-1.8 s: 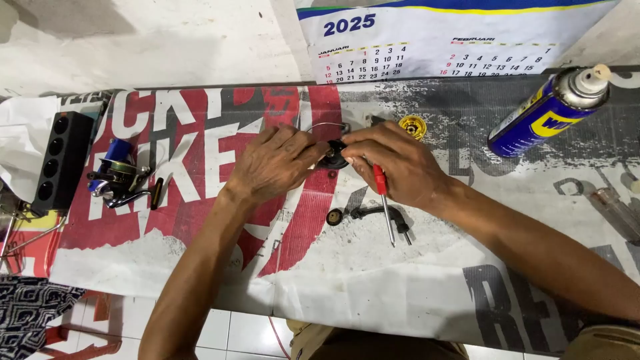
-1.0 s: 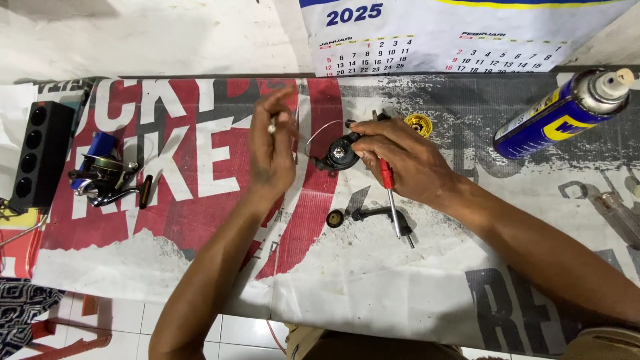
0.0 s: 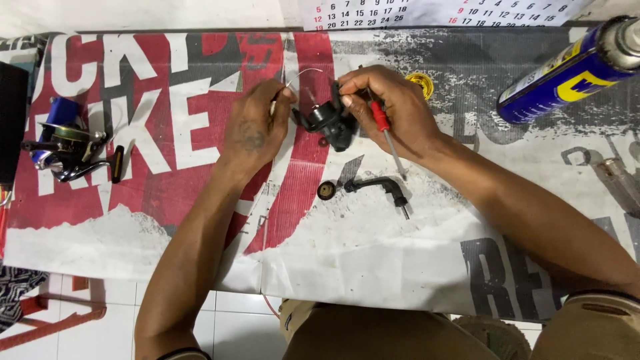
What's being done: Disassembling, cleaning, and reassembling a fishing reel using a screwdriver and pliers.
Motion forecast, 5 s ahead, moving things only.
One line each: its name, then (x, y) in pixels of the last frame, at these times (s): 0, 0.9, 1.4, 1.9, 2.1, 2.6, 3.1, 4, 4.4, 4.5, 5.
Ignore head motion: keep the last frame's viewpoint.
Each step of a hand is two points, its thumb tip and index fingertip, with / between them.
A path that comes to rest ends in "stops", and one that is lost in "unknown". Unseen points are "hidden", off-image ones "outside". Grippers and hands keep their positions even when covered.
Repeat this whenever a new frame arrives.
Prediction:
red-handled screwdriver: (384, 126) (389, 156) (387, 151) (392, 145) (392, 146) (388, 154) (408, 143) (408, 140) (389, 153) (393, 154) (358, 180)
small crumpled white tissue: (287, 125) (293, 151) (302, 148) (311, 154) (315, 158) (297, 139) (330, 140) (294, 166) (290, 158) (289, 155) (284, 145)
small dark washer: (323, 142) hidden hidden (337, 147) (337, 144) (340, 136) (353, 114) (353, 112) (345, 132) (347, 132) (333, 138)
left hand: (286, 89)/(294, 101) (315, 153)/(315, 146) (324, 148)/(326, 143) (333, 157)/(335, 147) (331, 152)/(332, 147) (325, 132)/(328, 135) (340, 164)/(341, 161) (312, 177)/(308, 172) (319, 147)/(317, 143) (323, 142)/(320, 140) (287, 105)/(296, 110)
right hand: (347, 97)/(347, 93) (355, 143)/(346, 133) (359, 135)/(347, 126) (360, 128)/(350, 120) (361, 126)/(351, 118) (353, 134)/(346, 125) (363, 118)/(359, 108) (365, 116)/(363, 110) (359, 132)/(353, 126) (360, 133)/(355, 126) (327, 150)/(322, 146)

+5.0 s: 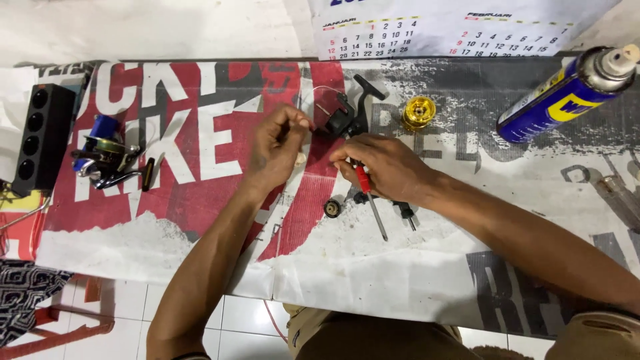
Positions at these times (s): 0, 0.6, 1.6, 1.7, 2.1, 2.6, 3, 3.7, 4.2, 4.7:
red-handled screwdriver: (367, 191) (401, 166) (388, 135) (386, 139) (384, 130) (378, 126) (368, 122) (377, 121) (375, 121) (373, 125)
small crumpled white tissue: (300, 158) (310, 161) (314, 147) (312, 146) (306, 146) (309, 149) (319, 169) (317, 154) hidden hidden
small dark washer: (345, 152) (330, 158) stops
small thin metal washer: hidden hidden (343, 132) (342, 131) (342, 134) (341, 135) (342, 139) (351, 140) (345, 138) (349, 143)
left hand: (304, 123)/(312, 127) (320, 125)/(327, 129) (343, 137)/(338, 116) (341, 136)/(339, 121) (338, 133)/(340, 125) (338, 134)/(339, 130) (336, 138)/(337, 144) (347, 142)/(348, 138) (340, 139)/(340, 138) (346, 146)/(345, 145)
right hand: (339, 163)/(334, 160) (366, 140)/(350, 131) (350, 131)/(349, 119) (348, 134)/(349, 118) (348, 135)/(351, 121) (341, 140)/(343, 126) (347, 141)/(349, 135) (355, 137)/(352, 130) (348, 136)/(344, 124) (354, 144)/(354, 139)

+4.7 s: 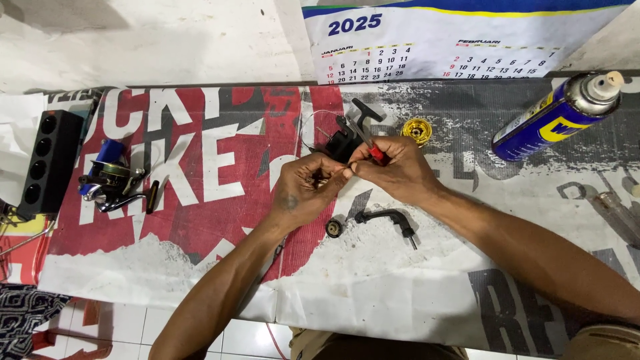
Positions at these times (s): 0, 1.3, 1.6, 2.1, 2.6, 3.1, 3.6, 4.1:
red-handled screwdriver: (373, 150) (371, 154) (371, 157) (372, 157) (414, 145) (391, 189) (399, 187) (400, 187)
small thin metal washer: (350, 168) (343, 166) (342, 168) (342, 166) (338, 159) (333, 158) (337, 158) (338, 155)
left hand: (348, 171)/(346, 170) (341, 168)/(343, 169) (339, 169)/(344, 170) (340, 170)/(342, 167) (338, 163)/(340, 161) (335, 158)/(333, 156) (337, 161)/(327, 157) (342, 165)/(335, 147)
right hand: (355, 168)/(354, 163) (342, 169)/(342, 160) (343, 169)/(343, 159) (344, 166)/(343, 158) (395, 138)/(364, 141) (349, 180)/(353, 170) (352, 174)/(352, 160) (355, 165)/(360, 162)

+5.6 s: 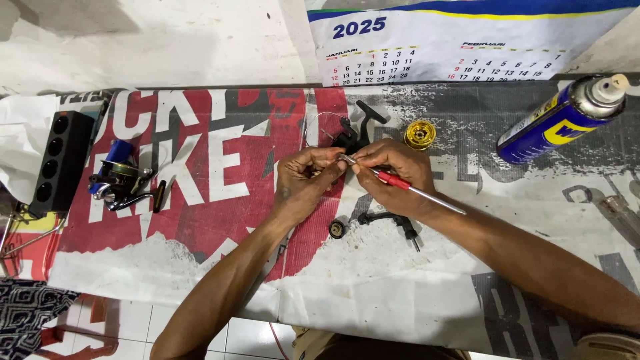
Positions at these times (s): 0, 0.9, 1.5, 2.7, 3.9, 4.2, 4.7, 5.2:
left hand: (347, 162)/(342, 150) (344, 164)/(342, 150) (347, 163)/(343, 151) (338, 154)/(339, 148) (333, 153)/(335, 143) (340, 159)/(336, 142) stops
right hand: (356, 166)/(360, 162) (356, 171)/(357, 168) (360, 169)/(361, 165) (366, 157)/(371, 155) (359, 166)/(357, 158) (360, 165)/(357, 156) (358, 171)/(358, 163) (356, 168)/(357, 163)

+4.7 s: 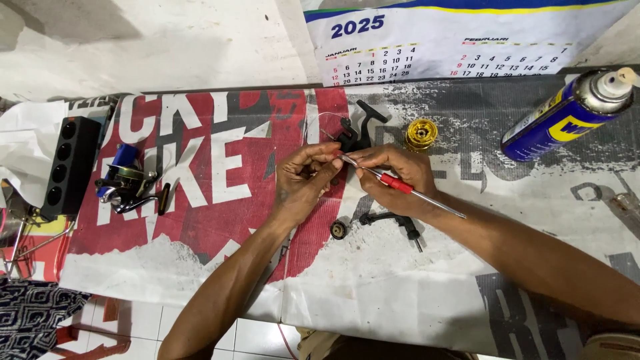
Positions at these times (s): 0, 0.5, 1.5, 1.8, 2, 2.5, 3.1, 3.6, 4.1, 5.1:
red-handled screwdriver: (403, 187) (401, 188) (401, 188) (401, 187) (401, 185) (403, 187) (405, 186) (398, 168) (355, 148) (488, 155)
black fishing reel body: (353, 139) (353, 139) (353, 139) (353, 139) (353, 139) (353, 139) (353, 139) (345, 150) (342, 143) (350, 145)
small crumpled white tissue: (325, 188) (324, 187) (325, 186) (322, 184) (322, 184) (325, 184) (320, 186) (285, 169) (284, 165) (282, 156)
left hand: (340, 162)/(334, 143) (340, 161)/(336, 142) (338, 160)/(335, 144) (335, 159)/(332, 143) (334, 159)/(333, 144) (335, 160)/(333, 143) (325, 152)/(332, 151) (276, 139)/(285, 148) (272, 126)/(279, 146) (299, 139)/(306, 134)
right hand: (357, 172)/(357, 164) (355, 169)/(356, 164) (357, 169)/(358, 165) (357, 171)/(357, 167) (359, 168)/(359, 163) (357, 168)/(359, 165) (358, 167)/(359, 161) (359, 150)/(352, 142) (329, 168)/(337, 115) (452, 128)/(428, 122)

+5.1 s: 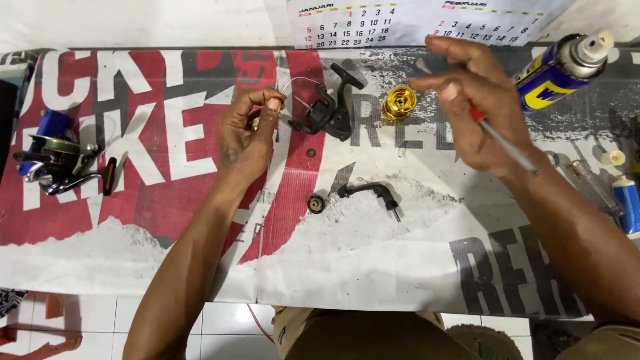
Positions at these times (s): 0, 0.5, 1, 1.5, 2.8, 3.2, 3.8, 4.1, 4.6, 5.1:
red-handled screwdriver: (478, 118) (430, 116) (413, 131) (393, 151) (381, 164) (389, 161) (382, 169) (360, 147) (321, 165) (343, 137)
gold reel spool: (400, 101) (401, 101) (369, 123) (358, 144) (347, 154) (350, 148) (332, 152) (248, 92) (271, 105) (291, 117)
small crumpled white tissue: (255, 122) (262, 127) (282, 140) (301, 152) (311, 157) (311, 160) (299, 161) (236, 121) (247, 127) (262, 135)
small dark washer: (311, 153) (311, 153) (311, 153) (311, 153) (311, 153) (311, 153) (311, 153) (311, 153) (309, 157) (310, 139)
left hand: (275, 102)/(282, 97) (294, 111)/(292, 101) (322, 130)/(315, 120) (338, 150)/(339, 143) (343, 160)/(343, 135) (352, 166)/(348, 122) (346, 174)/(343, 128) (272, 109)/(254, 76) (290, 122)/(272, 79) (303, 132)/(294, 93)
right hand: (446, 88)/(416, 84) (399, 131)/(416, 86) (378, 140)/(381, 106) (367, 157)/(362, 125) (364, 159)/(356, 143) (364, 158)/(363, 137) (351, 163)/(345, 136) (347, 152)/(330, 136) (321, 165)/(306, 151) (324, 143)/(314, 136)

